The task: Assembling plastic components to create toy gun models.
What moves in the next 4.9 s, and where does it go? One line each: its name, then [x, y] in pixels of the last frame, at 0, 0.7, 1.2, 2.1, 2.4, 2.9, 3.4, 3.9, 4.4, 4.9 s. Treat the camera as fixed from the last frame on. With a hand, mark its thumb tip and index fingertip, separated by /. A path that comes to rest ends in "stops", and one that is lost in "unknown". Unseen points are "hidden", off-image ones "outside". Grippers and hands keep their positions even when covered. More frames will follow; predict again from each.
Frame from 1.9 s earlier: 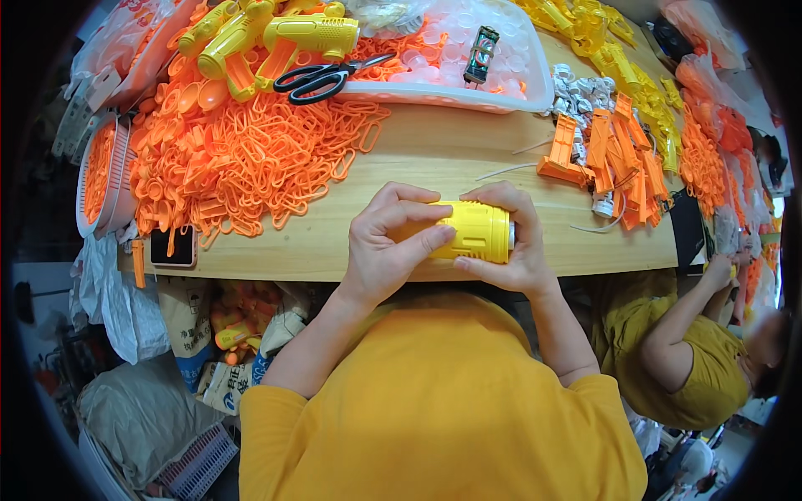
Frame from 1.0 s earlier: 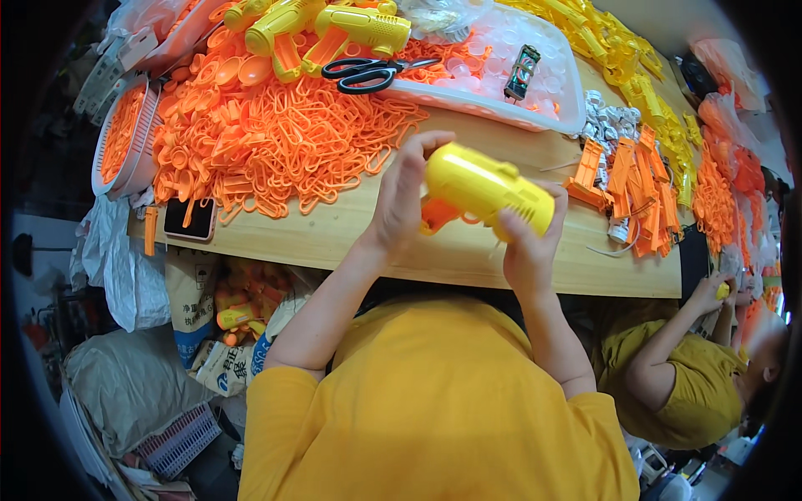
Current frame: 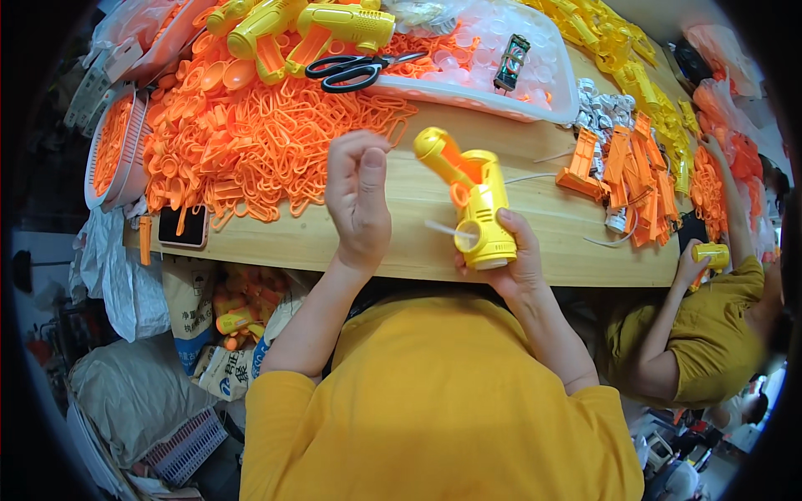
yellow toy gun body: [479, 204] [515, 192] [493, 193] [464, 222] [457, 197] [477, 193] [460, 198] stops
yellow toy gun body: [261, 26] [261, 26] [261, 26] [261, 26] [261, 26] [261, 26] [284, 10] outside [501, 12] [491, 11]
left hand: [352, 153]/[390, 160] [484, 193]/[475, 199] [481, 237]/[459, 237] [419, 224]/[422, 207] [394, 208]/[395, 190] [357, 124]/[346, 105] [282, 21]/[255, 8] outside [503, 16]/outside [330, 45]/[334, 11]
right hand: [503, 206]/[465, 211] [523, 216]/[500, 176] [522, 195]/[483, 188] [485, 209]/[451, 226] [513, 209]/[482, 191] [462, 221]/[471, 176] [449, 218]/[453, 180] [447, 219]/[454, 178] stops

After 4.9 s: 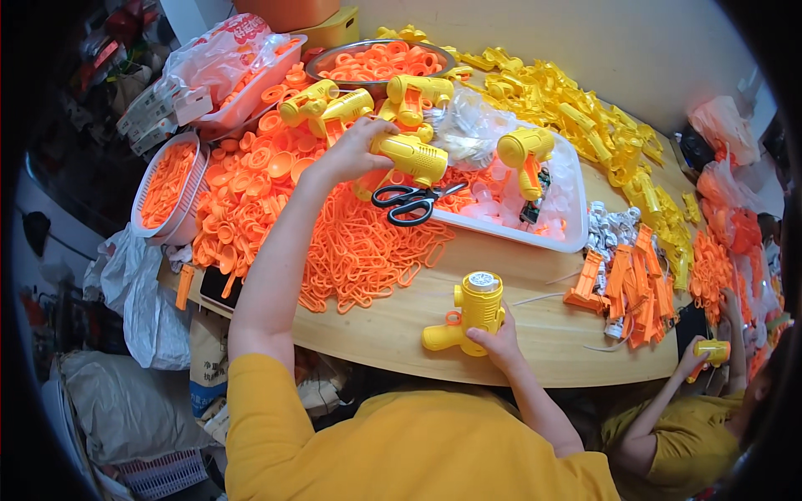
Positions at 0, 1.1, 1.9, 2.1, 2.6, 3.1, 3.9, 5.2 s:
yellow toy gun body: [476, 314] [483, 313] [487, 312] [490, 310] [484, 309] [516, 330] [468, 348] [454, 380]
yellow toy gun body: [409, 155] [525, 184] stops
orange muzzle ring: hidden hidden [266, 150] [270, 148] [386, 257] [430, 303] [451, 314] [432, 374]
left hand: [388, 165]/[394, 132] [496, 189]/[514, 151] [268, 157]/[258, 144] [273, 156]/[261, 135] [384, 275]/[386, 237] [432, 316]/[422, 286] [453, 327]/[462, 295] [448, 351]/[472, 338]
right hand: [468, 331]/[476, 292] [472, 330]/[479, 295] [476, 329]/[485, 293] [478, 327]/[488, 295] [478, 322]/[479, 293] [513, 336]/[517, 300] [458, 365]/[457, 322] [446, 400]/[441, 360]

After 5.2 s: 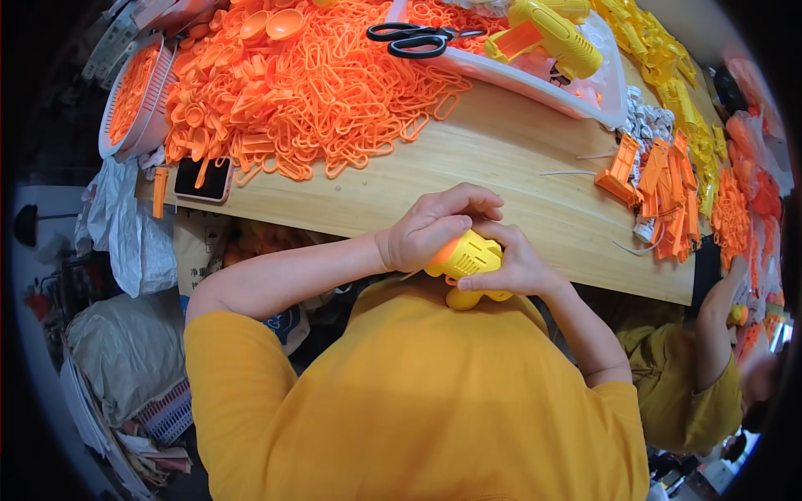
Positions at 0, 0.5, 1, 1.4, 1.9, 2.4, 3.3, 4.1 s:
yellow toy gun body: [471, 261] [490, 204] [508, 184] [476, 182] [462, 174] [452, 203] [437, 192] [469, 175]
orange muzzle ring: [445, 252] [458, 247] [469, 243] [479, 240] hidden hidden hidden hidden
orange dome cap: [256, 25] [256, 25] [256, 25] [269, 24] [436, 94] [439, 133] [443, 191] [478, 151]
left hand: [466, 222]/[496, 207] [470, 137]/[483, 131] [357, 44]/[351, 29] [284, 25]/[278, 17] [413, 90]/[408, 82] [490, 149]/[470, 148] outside [342, 49]/[355, 57]
right hand: [462, 287]/[454, 235] [519, 182]/[488, 161] [478, 225]/[504, 159] [455, 203]/[477, 153] [436, 194]/[463, 147] [418, 209]/[441, 165] [420, 208]/[446, 168] [446, 182]/[475, 141]

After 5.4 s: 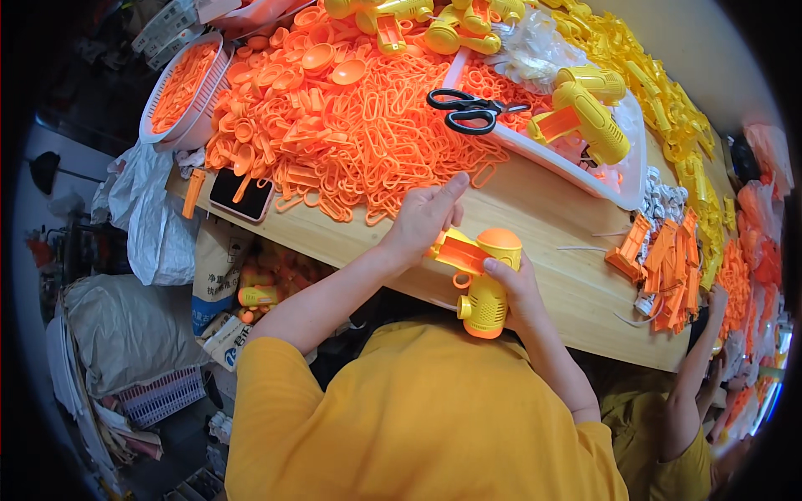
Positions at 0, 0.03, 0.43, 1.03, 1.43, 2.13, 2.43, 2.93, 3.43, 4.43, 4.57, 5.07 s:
yellow toy gun body: [489, 283] [488, 282] [500, 306] [509, 277] [505, 273] [503, 265] [481, 286] [479, 289] [484, 265] [519, 257] [523, 256] [560, 244]
orange muzzle ring: [481, 331] [480, 330] [487, 326] [495, 321] [488, 314] [507, 317] [502, 324] [503, 325] [503, 314] [521, 306] [523, 305] [542, 291]
orange dome cap: [499, 239] [499, 238] [513, 272] [533, 234] [528, 228] [497, 213] [491, 213] [481, 214] [470, 214] [521, 209] [527, 208] [579, 199]
small orange handle cap: [437, 244] [437, 243] [457, 231] [481, 216] [480, 208] [434, 231] [407, 264] [416, 276] hidden hidden [473, 220] [521, 183]
orange top trim piece: hidden hidden hidden hidden [318, 85] [458, 179] [504, 258] [494, 263] [505, 238] [545, 241] [550, 242] [588, 242]
small orange ring: hidden hidden hidden hidden hidden hidden hidden hidden hidden hidden [259, 112] [438, 200]
left hand: [461, 183]/[446, 218] [458, 177]/[446, 219] [469, 226]/[474, 269] [317, 93]/[304, 94] [324, 93]/[307, 97] [466, 187]/[472, 178] [503, 257]/[506, 247] [495, 248]/[501, 246] [447, 209]/[445, 182] [272, 115]/[264, 116] [270, 109]/[265, 109] [424, 187]/[441, 178]
right hand: [488, 257]/[488, 239] [484, 260]/[488, 239] [494, 307]/[501, 264] [527, 245]/[510, 237] [536, 239]/[505, 233] [535, 239]/[482, 240] [530, 240]/[462, 254] [505, 253]/[466, 250] [515, 243]/[474, 236] unknown

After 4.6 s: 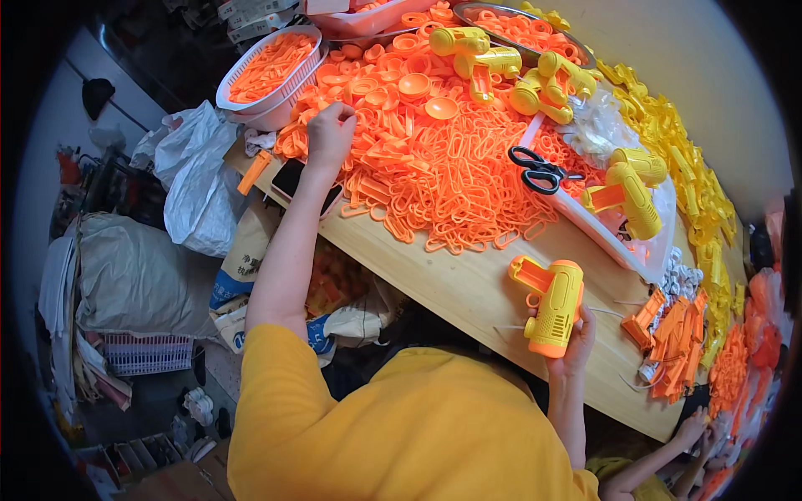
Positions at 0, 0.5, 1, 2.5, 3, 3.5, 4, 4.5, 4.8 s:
yellow toy gun body: [555, 307] [587, 302] [587, 305] [549, 293] [546, 279] [601, 286] [618, 282] stops
orange muzzle ring: [546, 349] [565, 341] [558, 338] [500, 292] [508, 260] [574, 264] [595, 267] stops
orange dome cap: [566, 266] [611, 265] [617, 269] [589, 293] [578, 283] hidden hidden hidden hidden
small orange handle cap: [518, 267] [565, 243] [573, 239] hidden [552, 334] [600, 337] [615, 335] stops
orange top trim piece: [580, 298] [612, 303] [615, 306] [562, 275] [560, 260] [613, 272] [628, 268] stops
small orange ring: [350, 116] [499, 241] [531, 290] [518, 314] [515, 293] [574, 292] [598, 290] stops
left hand: [358, 117]/[353, 115] [489, 227]/[502, 224] [529, 283]/[536, 272] [509, 265]/[530, 288] [528, 276]/[520, 250] [590, 279]/[578, 254] [585, 265]/[590, 231] [479, 64]/[460, 38] [480, 57]/[475, 35]
right hand: [586, 302]/[554, 286] [616, 308]/[592, 281] [606, 307]/[583, 282] [564, 311]/[594, 288] [569, 294]/[575, 284] [635, 313]/[642, 308] [632, 225]/[658, 211] [639, 238]/[659, 228] [646, 239]/[671, 234]

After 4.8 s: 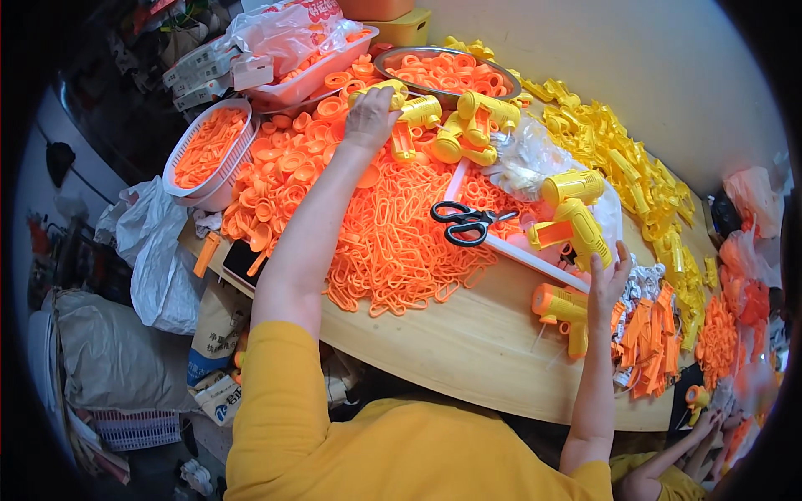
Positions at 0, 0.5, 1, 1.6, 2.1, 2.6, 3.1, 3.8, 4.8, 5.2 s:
yellow toy gun body: [381, 95] [455, 240] [503, 326] [487, 331] [493, 349] [478, 349] [439, 370] [406, 220] [511, 342] [540, 358]
orange dome cap: [367, 175] [367, 175] [368, 176] [427, 238] [432, 273] [436, 308] [440, 341] hidden [412, 235] [412, 235]
orange muzzle ring: hidden hidden hidden hidden hidden hidden hidden hidden [380, 196] [463, 316]
left hand: [400, 112]/[392, 91] [383, 240]/[398, 227] [370, 155]/[370, 146] [415, 229]/[411, 224] [444, 336]/[454, 328] [447, 321]/[449, 315] [418, 347]/[407, 347] [266, 327]/[265, 320] [371, 195]/[373, 185] [449, 344]/[455, 326]
right hand: [594, 256]/[620, 243] [494, 329]/[508, 262] [516, 332]/[510, 297] [492, 347]/[481, 280] [512, 330]/[462, 322] [478, 372]/[468, 320] [455, 378]/[442, 339] [411, 193]/[401, 201] [529, 331]/[512, 311] [552, 348]/[540, 326]

